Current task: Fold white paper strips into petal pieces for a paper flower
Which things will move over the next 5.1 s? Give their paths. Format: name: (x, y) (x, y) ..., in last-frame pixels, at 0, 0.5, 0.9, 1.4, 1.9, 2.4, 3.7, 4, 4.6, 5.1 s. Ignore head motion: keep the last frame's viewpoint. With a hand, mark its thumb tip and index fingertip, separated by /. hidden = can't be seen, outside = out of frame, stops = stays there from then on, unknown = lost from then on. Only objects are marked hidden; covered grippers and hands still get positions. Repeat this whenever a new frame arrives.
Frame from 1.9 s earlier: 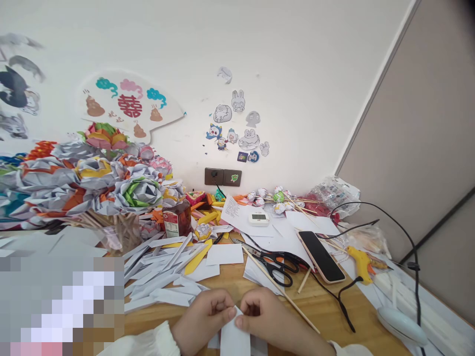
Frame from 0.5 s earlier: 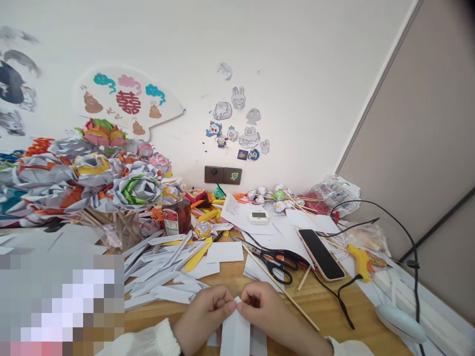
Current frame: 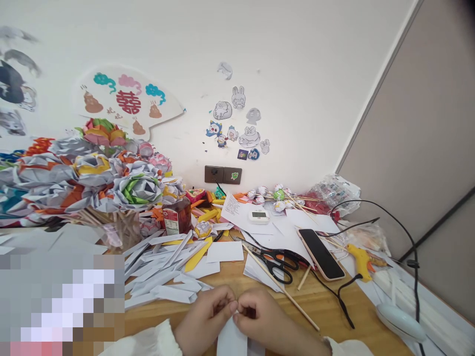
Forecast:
white paper folded into a petal: (232, 336) (232, 333) (234, 331) (233, 291) (240, 295) (240, 290) (240, 297) (238, 300) stops
left hand: (240, 301)/(233, 315) (234, 299)/(230, 312) (236, 298)/(232, 308) (225, 275)/(220, 285) (231, 281)/(226, 294) (231, 279)/(229, 277) (238, 288)/(233, 292) (240, 292)/(234, 296) stops
right hand: (238, 317)/(249, 325) (235, 314)/(249, 322) (237, 308)/(252, 324) (242, 300)/(237, 301) (248, 285)/(246, 297) (254, 281)/(249, 276) (254, 288)/(245, 284) (247, 291)/(243, 290) (248, 289)/(245, 293) (248, 288)/(246, 293)

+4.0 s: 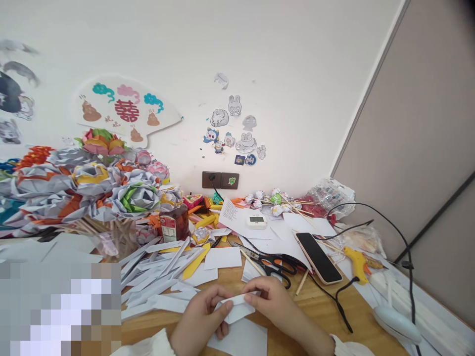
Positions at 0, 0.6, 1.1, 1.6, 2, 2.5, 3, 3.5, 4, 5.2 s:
white paper folded into a petal: (237, 308) (238, 310) (239, 309) (237, 312) (240, 312) (230, 304) (225, 299) (236, 283) (237, 289) (236, 291)
left hand: (238, 299)/(232, 303) (237, 299)/(232, 308) (235, 300)/(234, 307) (235, 297)/(234, 309) (237, 304)/(238, 303) (235, 300)/(231, 306) (231, 288)/(226, 291) (227, 283)/(227, 289) (228, 285)/(229, 277) (225, 283)/(227, 278)
right hand: (245, 298)/(241, 297) (246, 296)/(243, 300) (246, 295)/(244, 300) (246, 297)/(241, 293) (249, 294)/(244, 285) (243, 292)/(241, 296) (235, 313)/(236, 309) (248, 283)/(246, 285) (246, 286)/(242, 284) (249, 282)/(244, 282)

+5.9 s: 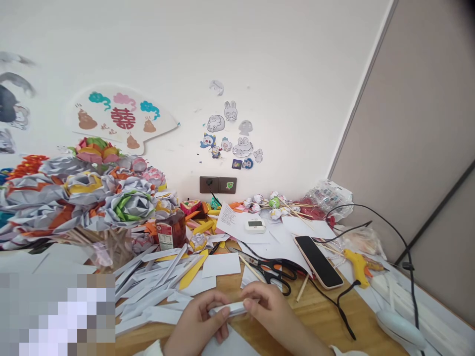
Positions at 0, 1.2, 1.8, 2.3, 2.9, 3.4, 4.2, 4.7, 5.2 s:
left hand: (235, 305)/(230, 307) (234, 304)/(231, 306) (235, 304)/(232, 325) (229, 310)/(231, 309) (230, 310)/(232, 312) (229, 305)/(225, 320) (232, 311)/(229, 312) (231, 310)/(230, 314) (233, 313)/(224, 316)
right hand: (245, 302)/(240, 300) (247, 297)/(245, 305) (242, 306)/(238, 316) (248, 297)/(246, 306) (247, 300)/(244, 309) (246, 302)/(243, 310) (242, 310)/(234, 308) (240, 313)/(238, 311) (243, 312)/(239, 300)

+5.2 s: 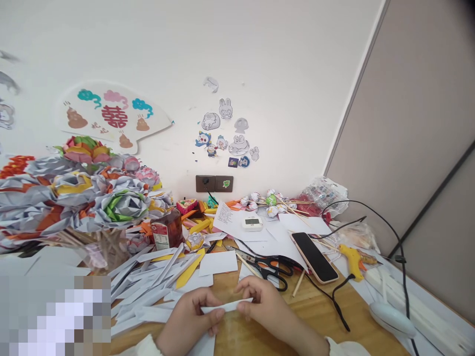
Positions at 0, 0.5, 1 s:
white paper folded into a petal: (229, 307) (229, 296) (230, 294)
left hand: (230, 310)/(221, 313) (223, 294)/(221, 279) (218, 290)/(220, 276)
right hand: (240, 309)/(236, 298) (246, 295)/(242, 288) (247, 290)/(245, 282)

